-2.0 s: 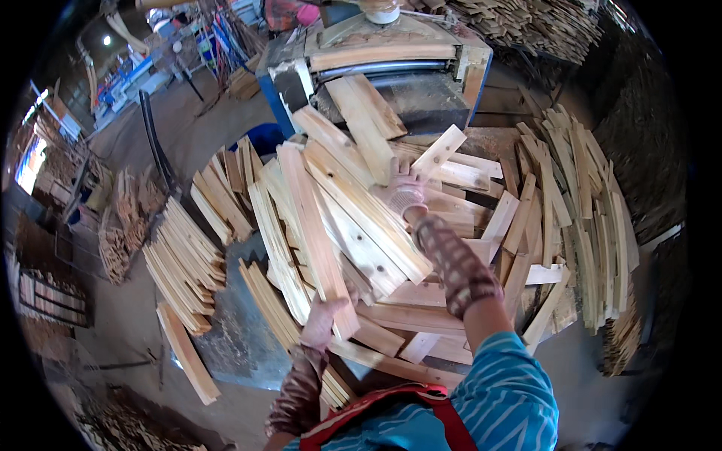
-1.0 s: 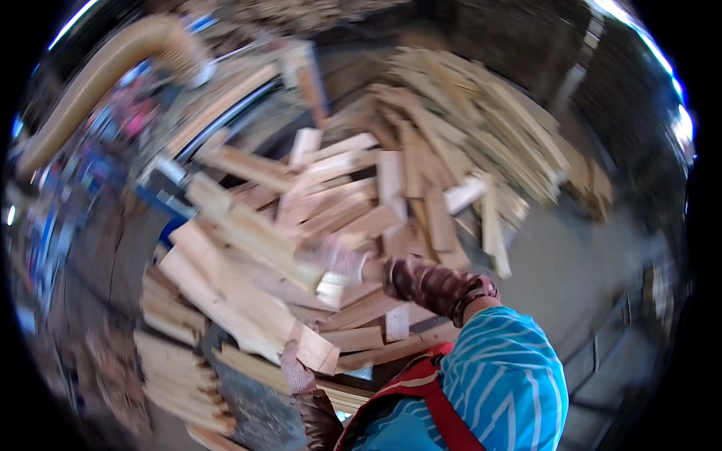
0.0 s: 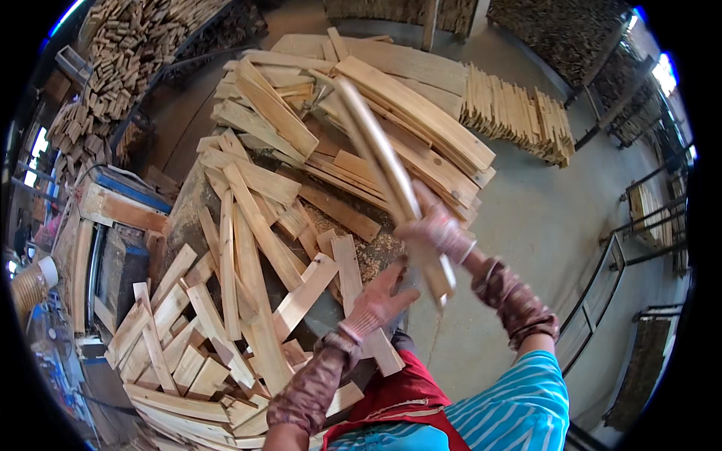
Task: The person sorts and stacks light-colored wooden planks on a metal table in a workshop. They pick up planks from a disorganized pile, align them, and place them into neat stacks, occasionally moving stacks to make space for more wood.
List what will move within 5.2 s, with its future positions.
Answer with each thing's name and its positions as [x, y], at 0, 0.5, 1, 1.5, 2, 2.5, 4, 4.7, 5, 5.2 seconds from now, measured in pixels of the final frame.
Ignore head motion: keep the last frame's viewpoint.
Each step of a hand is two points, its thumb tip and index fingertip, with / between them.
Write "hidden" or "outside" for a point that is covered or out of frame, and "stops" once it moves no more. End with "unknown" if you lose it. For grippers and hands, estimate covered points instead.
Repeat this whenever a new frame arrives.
long pinkish wooden plank: [395, 186] [413, 77] [424, 92] [424, 92] hidden hidden hidden hidden hidden hidden
pale knotted wooden plank: [381, 180] [409, 80] [416, 102] [416, 102] hidden hidden hidden hidden hidden hidden
bundle of thin tan planks: [350, 180] [392, 188] [386, 189] [338, 198] [355, 225] [355, 245] stops
wide pinkish wooden plank: hidden hidden hidden hidden hidden [186, 419] [180, 423] [169, 413] [149, 387] [157, 356]
tan wooden plank: hidden hidden hidden hidden hidden [94, 372] [94, 372] [100, 364] [124, 404] [124, 384]
left hand: [419, 294]/[404, 265] [371, 209]/[381, 178] [381, 195]/[388, 183] [382, 256]/[385, 231] [309, 389]/[290, 379] outside [215, 441]/[213, 426] [200, 431]/[195, 420] [189, 406]/[190, 392] [224, 389]/[211, 369]
right hand: [399, 230]/[409, 184] [439, 100]/[445, 98] [407, 177]/[400, 155] [389, 272]/[396, 239] [384, 278]/[396, 238] [233, 385]/[209, 369] [231, 430]/[213, 418] [146, 360]/[138, 341] [203, 417]/[188, 388] [233, 412]/[215, 371]

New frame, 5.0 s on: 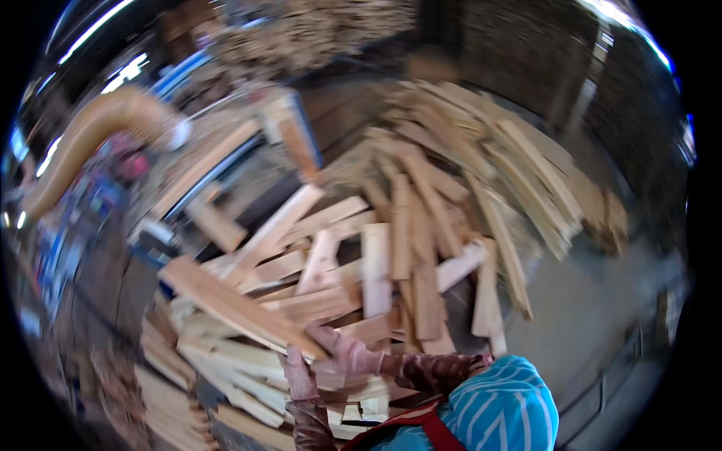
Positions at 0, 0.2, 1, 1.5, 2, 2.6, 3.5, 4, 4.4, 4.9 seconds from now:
wide pinkish wooden plank: [237, 310] [296, 274] [493, 150] hidden hidden hidden hidden hidden hidden hidden
tan wooden plank: [243, 302] [331, 258] [488, 146] hidden hidden hidden hidden hidden hidden hidden
wooden plank with brown face: hidden hidden [213, 247] [232, 280] [234, 323] [248, 313] [408, 127] [421, 133] [421, 133] hidden
wooden plank with dark knot: hidden hidden [215, 213] [215, 213] [215, 232] [298, 289] [532, 176] [518, 167] [485, 168] [529, 157]
pale wooden plank: hidden hidden hidden hidden hidden hidden [253, 199] [253, 199] [253, 199] [238, 227]
left hand: [291, 345]/[285, 335] [371, 327]/[347, 310] [240, 275]/[214, 279] [244, 299]/[250, 298] [245, 353]/[247, 337] [265, 357]/[278, 352] [449, 158]/[444, 162] [364, 236]/[358, 233] [202, 291]/[219, 282] [267, 270]/[255, 284]
right hand: [314, 359]/[309, 322] [375, 352]/[376, 304] [513, 175]/[510, 166] [242, 247]/[237, 227] [239, 261]/[237, 241] [359, 342]/[357, 305] [533, 239]/[547, 216] [541, 207]/[516, 200] [510, 195]/[488, 195] [554, 191]/[554, 187]

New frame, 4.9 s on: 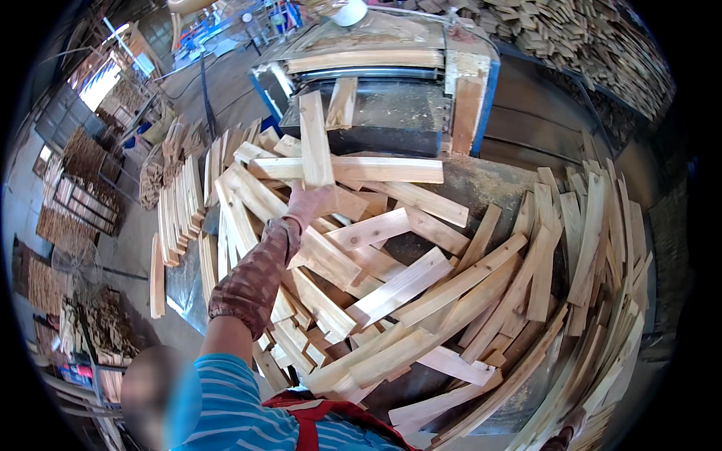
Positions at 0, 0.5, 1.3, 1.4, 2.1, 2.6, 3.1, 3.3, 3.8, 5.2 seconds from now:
pale wooden plank: [316, 138] [331, 146] [602, 358] [604, 359] hidden hidden hidden hidden hidden hidden
yellowish streaked wooden plank: [341, 104] [341, 104] [325, 143] [329, 154] [519, 225] [596, 237] [557, 213] [557, 213] hidden hidden
light grained wooden plank: hidden hidden [353, 94] [353, 94] [353, 94] [353, 94] [289, 118] [275, 117] [410, 176] hidden
light knotted wooden plank: hidden hidden hidden hidden [354, 94] [354, 94] [354, 94] [354, 94] [354, 94] [590, 223]
left hand: [330, 189]/[316, 188] [378, 286]/[376, 250] [328, 177]/[325, 180] [329, 197]/[326, 198] [339, 272]/[342, 252] [310, 154]/[310, 147] [314, 160]/[318, 163] [316, 172]/[318, 174] [322, 163]/[326, 161] [274, 310]/[270, 297]
right hand: [581, 404]/[586, 400] [353, 250]/[367, 219] [576, 418]/[590, 408] [575, 414]/[589, 404] [481, 279]/[457, 261] [574, 281]/[581, 286] [419, 208]/[422, 201] [317, 178]/[338, 159] [434, 286]/[450, 243] [567, 265]/[580, 259]

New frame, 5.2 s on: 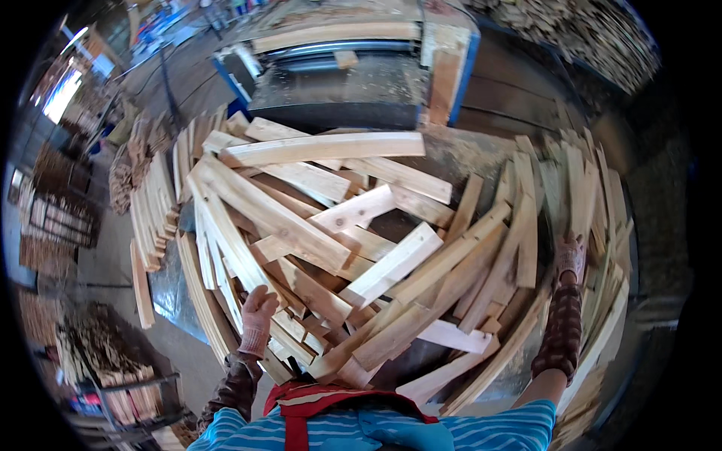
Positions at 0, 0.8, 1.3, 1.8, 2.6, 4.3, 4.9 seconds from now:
long narrow wooden plank: [324, 147] [333, 194] [224, 267] [222, 308] hidden hidden hidden
wide tan knotted plank: [276, 216] [276, 216] [277, 198] [328, 237] [536, 337] hidden hidden
wide cream wooden plank: hidden hidden hidden hidden hidden [322, 123] [364, 195]
slim cream wooden plank: hidden hidden hidden hidden hidden [285, 130] [270, 136]
left hand: [272, 301]/[266, 288] [304, 292]/[300, 277] [218, 327]/[227, 297] [216, 322]/[220, 318] [265, 244]/[235, 233] [335, 192]/[320, 176] [309, 190]/[291, 170]
right hand: [559, 238]/[572, 233] [361, 244]/[374, 231] [330, 251]/[334, 215] [350, 331]/[373, 309] [504, 392]/[491, 363] [346, 165]/[361, 144] [408, 269]/[409, 261]

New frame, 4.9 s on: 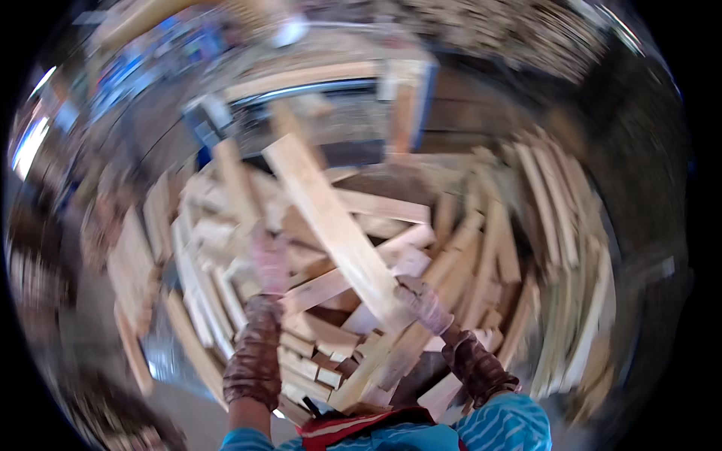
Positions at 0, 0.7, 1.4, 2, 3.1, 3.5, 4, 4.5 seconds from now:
wide cream wooden plank: [336, 231] [524, 182] hidden hidden hidden hidden hidden hidden
slim cream wooden plank: [239, 189] [219, 204] stops
golden wooden plank: [293, 130] [298, 170] [416, 215] [560, 203] hidden hidden hidden hidden
pale ridged wooden plank: hidden [304, 114] [304, 114] [282, 180] [209, 322] [218, 286] [242, 269] [237, 252]
wide tan wooden plank: hidden hidden [289, 131] [289, 131] [289, 131] [289, 131] [271, 183] [187, 313]
left hand: [281, 237]/[260, 220] [284, 234]/[286, 228] [286, 213]/[289, 203] [296, 226]/[302, 223] [223, 381]/[231, 369] [226, 356]/[233, 343] [245, 336]/[252, 327] [207, 363]/[201, 339]
right hand: [393, 288]/[391, 281] [502, 210]/[506, 205] [448, 292]/[458, 253] [458, 240]/[450, 227] unknown

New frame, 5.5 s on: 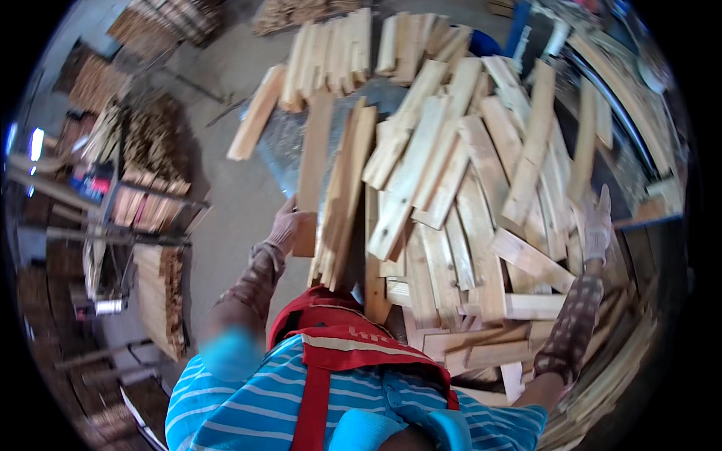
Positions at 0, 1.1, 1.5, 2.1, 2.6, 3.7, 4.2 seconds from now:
wide tan wooden plank: [312, 169] [312, 188] [260, 141] [253, 106] [247, 101] stops
light wooden plank: [583, 141] [442, 272] [441, 233] [397, 136] [325, 86] [293, 68] [259, 115]
pale yellow wooden plank: [604, 116] [604, 116] [604, 116] [604, 116] [558, 153] [343, 106] [258, 111]
left hand: [309, 216]/[309, 195] [308, 223]/[311, 212] [265, 189]/[266, 179] [266, 135]/[255, 125] [336, 144]/[354, 148] [319, 136]/[347, 135] [255, 149]/[252, 144]
right hand: [586, 207]/[603, 196] [425, 320]/[462, 316] [441, 299]/[473, 296] [372, 266]/[411, 266] [490, 198]/[518, 203] [552, 247]/[574, 247] [498, 224]/[520, 222]

